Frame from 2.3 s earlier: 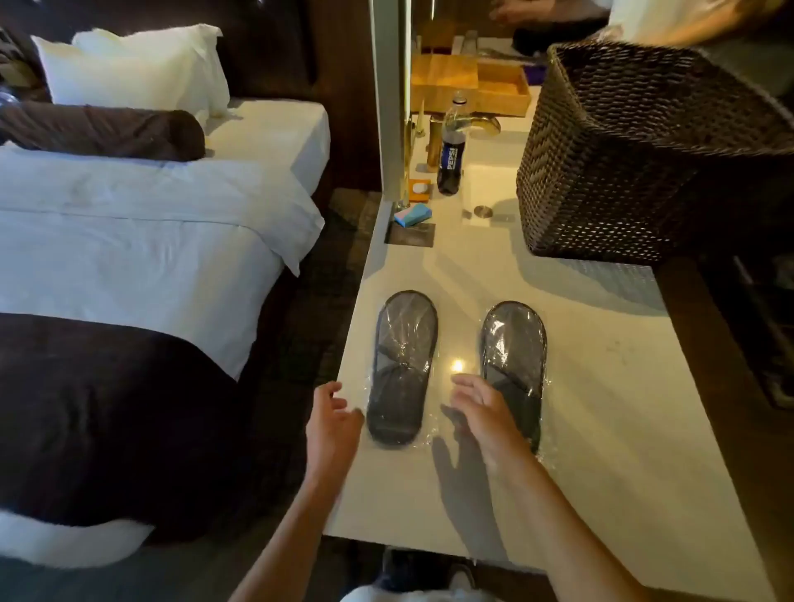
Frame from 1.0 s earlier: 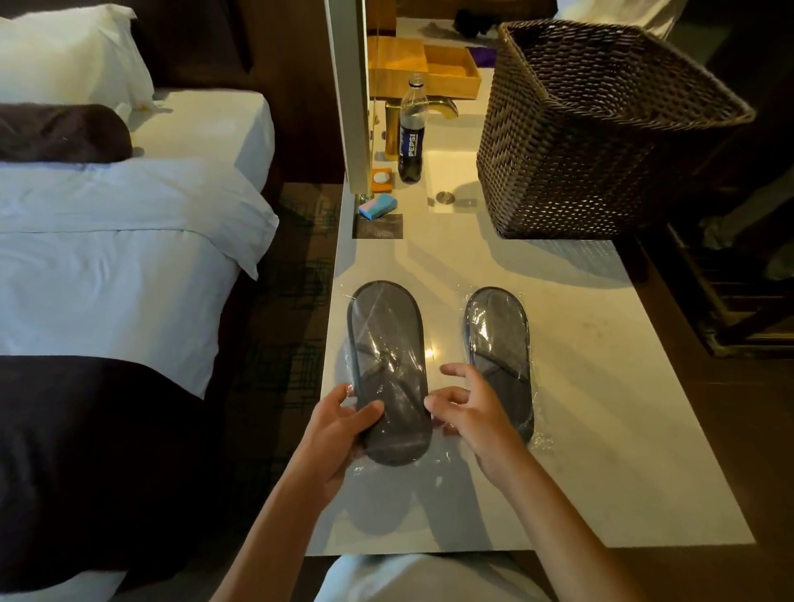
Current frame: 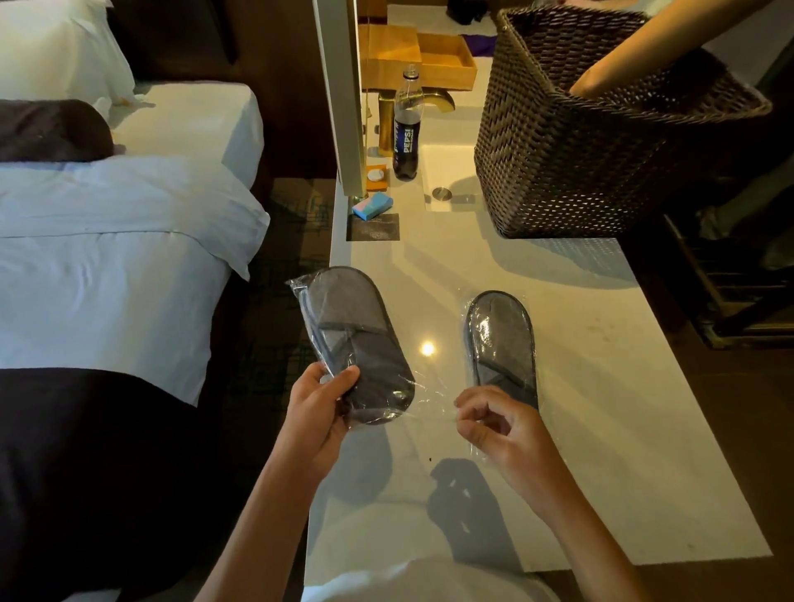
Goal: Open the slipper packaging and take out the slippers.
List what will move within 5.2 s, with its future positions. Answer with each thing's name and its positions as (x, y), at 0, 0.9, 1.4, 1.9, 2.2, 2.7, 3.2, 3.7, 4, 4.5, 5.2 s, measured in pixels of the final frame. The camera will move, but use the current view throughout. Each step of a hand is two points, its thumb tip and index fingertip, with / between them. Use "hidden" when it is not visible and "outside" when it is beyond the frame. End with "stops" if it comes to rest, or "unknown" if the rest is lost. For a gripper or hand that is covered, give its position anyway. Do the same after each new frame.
gray slippers, stacked pair: (357, 345) (362, 343) (402, 346) (424, 360) (419, 351) (411, 392) (407, 414) (394, 425) (393, 426) (393, 461) (393, 461)
gray slipper with creased toe: (502, 357) (502, 357) (502, 357) (502, 357) (502, 357) (502, 357) (502, 357) (502, 357) (502, 357) (502, 357) (478, 350)
clear plastic slipper wrapper: (365, 354) (360, 352) (399, 339) (415, 290) (411, 264) (420, 245) (411, 262) stops
clear plastic slipper wrapper: (504, 360) (504, 360) (504, 360) (504, 360) (504, 360) (504, 360) (504, 360) (504, 360) (504, 360) (504, 360) (479, 355)
left hand: (356, 370)/(357, 362) (365, 366)/(364, 351) (395, 336)/(386, 330) (395, 270)/(396, 272) (390, 262)/(400, 265) (383, 239)/(389, 242) (365, 370)/(369, 366) (375, 412)/(363, 389) (373, 414)/(357, 395) (467, 376)/(457, 361) (468, 369)/(468, 367)
right hand: (457, 425)/(455, 417) (414, 420)/(403, 432) (425, 410)/(420, 405) (434, 412)/(435, 410) (438, 359)/(435, 355) (433, 400)/(429, 398) (428, 425)/(424, 427) (416, 411)/(428, 417) (413, 414)/(427, 417) (552, 390)/(553, 380) (535, 398)/(534, 376)

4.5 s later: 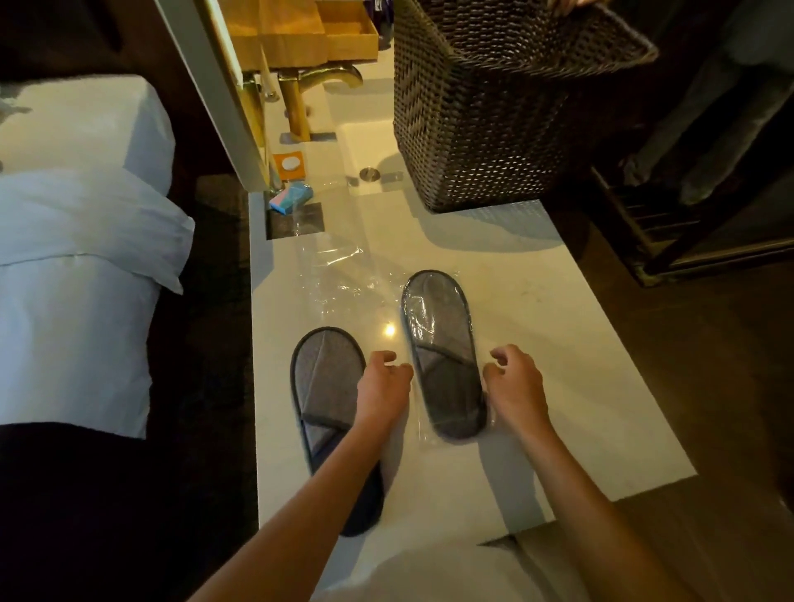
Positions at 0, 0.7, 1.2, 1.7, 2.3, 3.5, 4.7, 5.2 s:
gray slipper with creased toe: (443, 354) (408, 337) (335, 339) (321, 329) (348, 322) (420, 347) (437, 380) (439, 409)
clear plastic slipper wrapper: (444, 357) (409, 343) (340, 347) (324, 338) (346, 321) (406, 267) (406, 253) (406, 253)
left hand: (404, 365)/(394, 350) (399, 360)/(400, 357) (321, 364)/(324, 359) (314, 355)/(313, 352) (339, 344)/(341, 338) (384, 261)/(388, 263) (389, 255)/(371, 240) (413, 378)/(402, 367)
right hand: (490, 363)/(491, 352) (468, 377)/(465, 355) (408, 397)/(404, 395) (436, 399)/(428, 389) (392, 408)/(379, 397) (446, 371)/(435, 372) (458, 388)/(452, 390) (460, 423)/(452, 422)

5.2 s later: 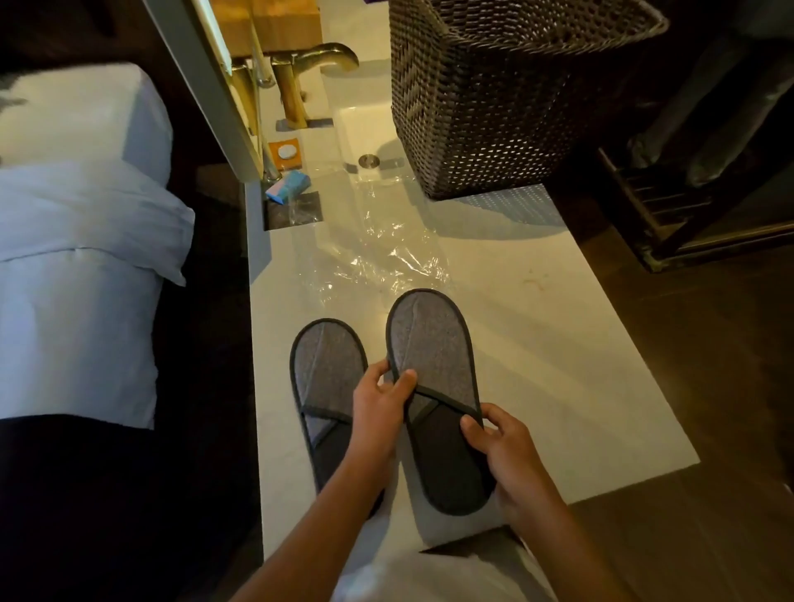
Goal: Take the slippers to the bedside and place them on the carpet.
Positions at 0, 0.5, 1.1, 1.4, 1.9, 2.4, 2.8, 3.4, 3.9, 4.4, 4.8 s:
gray slipper with creased toe: (439, 400) (429, 469) outside outside hidden hidden hidden hidden hidden hidden hidden
left hand: (412, 369)/(401, 358) (396, 440)/(384, 418) outside outside unknown
right hand: (460, 413)/(452, 412) (443, 421)/(438, 415) outside outside unknown

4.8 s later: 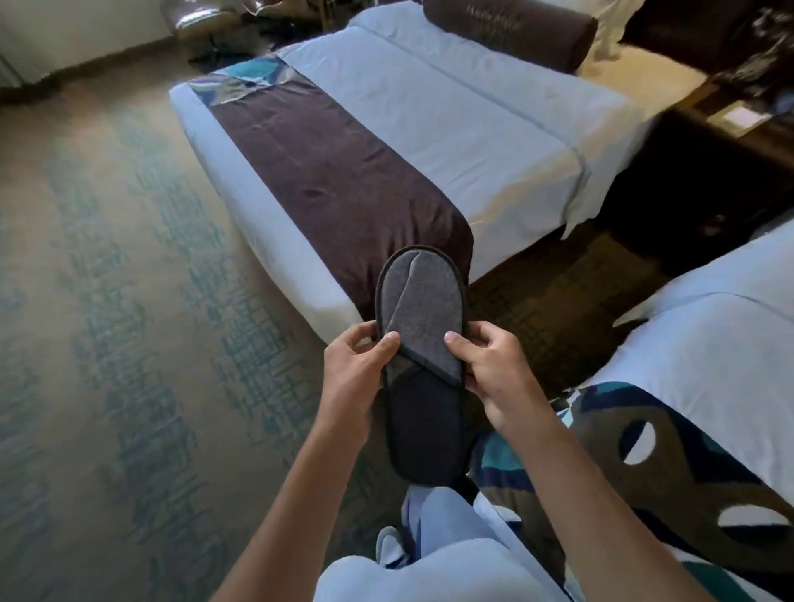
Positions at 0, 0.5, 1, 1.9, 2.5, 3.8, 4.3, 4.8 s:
gray slipper with creased toe: (422, 364) (577, 181) (675, 105) (761, 100) (638, 243) (594, 292) (590, 294) (589, 299)
left hand: (399, 335)/(391, 327) (547, 192)/(541, 192) (646, 141)/(638, 146) (716, 142)/(706, 147) (621, 258)/(619, 258) (588, 300)/(592, 301) (586, 305)/(587, 301) (577, 302)/(574, 295)
right hand: (446, 333)/(444, 328) (586, 207)/(589, 206) (681, 143)/(674, 173) (741, 157)/(733, 165) (635, 270)/(636, 272) (591, 301)/(596, 303) (587, 302)/(589, 307) (589, 307)/(594, 310)

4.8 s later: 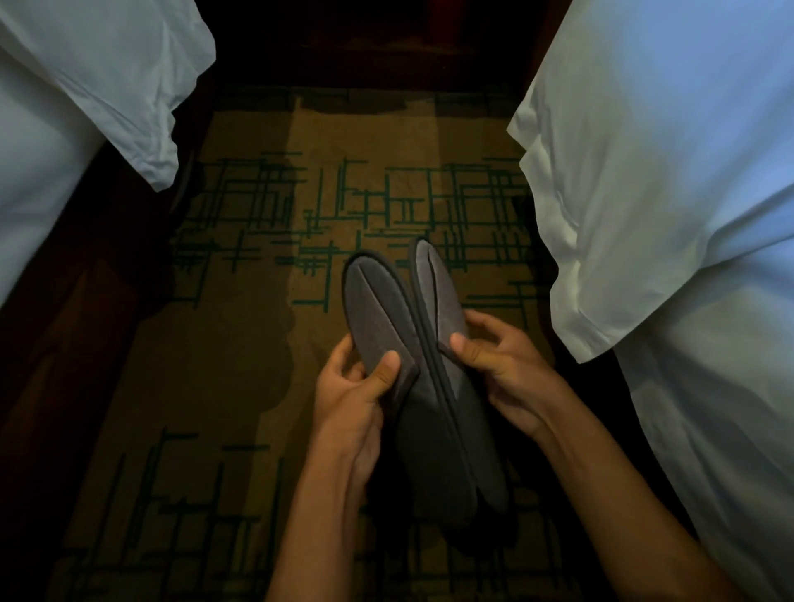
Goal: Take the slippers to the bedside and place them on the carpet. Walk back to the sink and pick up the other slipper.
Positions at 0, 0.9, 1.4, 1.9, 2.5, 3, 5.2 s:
gray slipper with creased toe: (459, 379) (389, 332) (389, 332) (391, 332) hidden hidden hidden
gray slipper with smooth toe: (407, 387) (404, 415) (396, 408) (395, 405) (444, 383) (444, 383) hidden
left hand: (397, 351)/(367, 327) (389, 435)/(386, 449) (385, 426)/(384, 443) (384, 424)/(398, 457) (298, 341)/(297, 330) unknown
right hand: (444, 341)/(447, 315) (383, 329)/(380, 290) (378, 328)/(380, 291) (384, 321)/(395, 303) (585, 283)/(562, 262) unknown

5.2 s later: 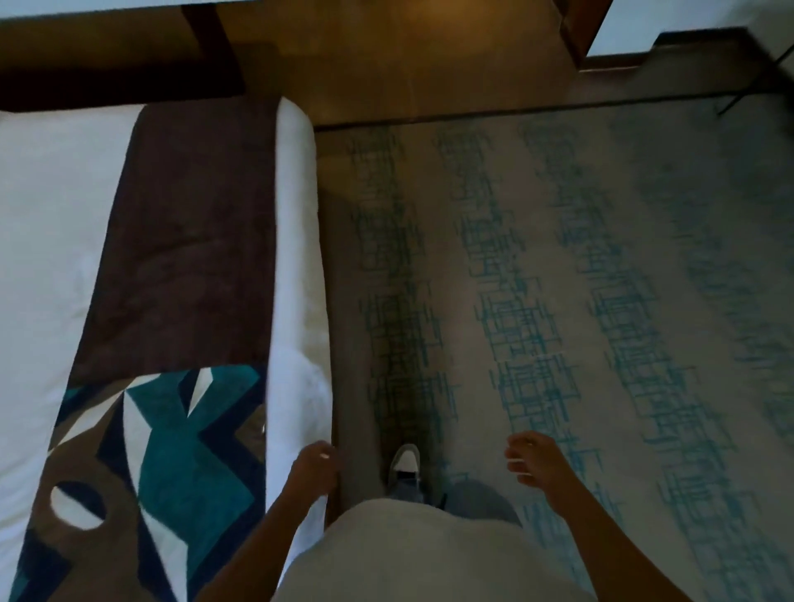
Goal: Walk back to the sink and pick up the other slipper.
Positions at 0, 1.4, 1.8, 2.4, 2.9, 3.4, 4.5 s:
left hand: (334, 461)/(339, 460) (345, 51)/(353, 40) outside outside outside outside outside
right hand: (514, 448)/(508, 449) (460, 50)/(459, 41) (447, 14)/(447, 3) outside outside outside outside

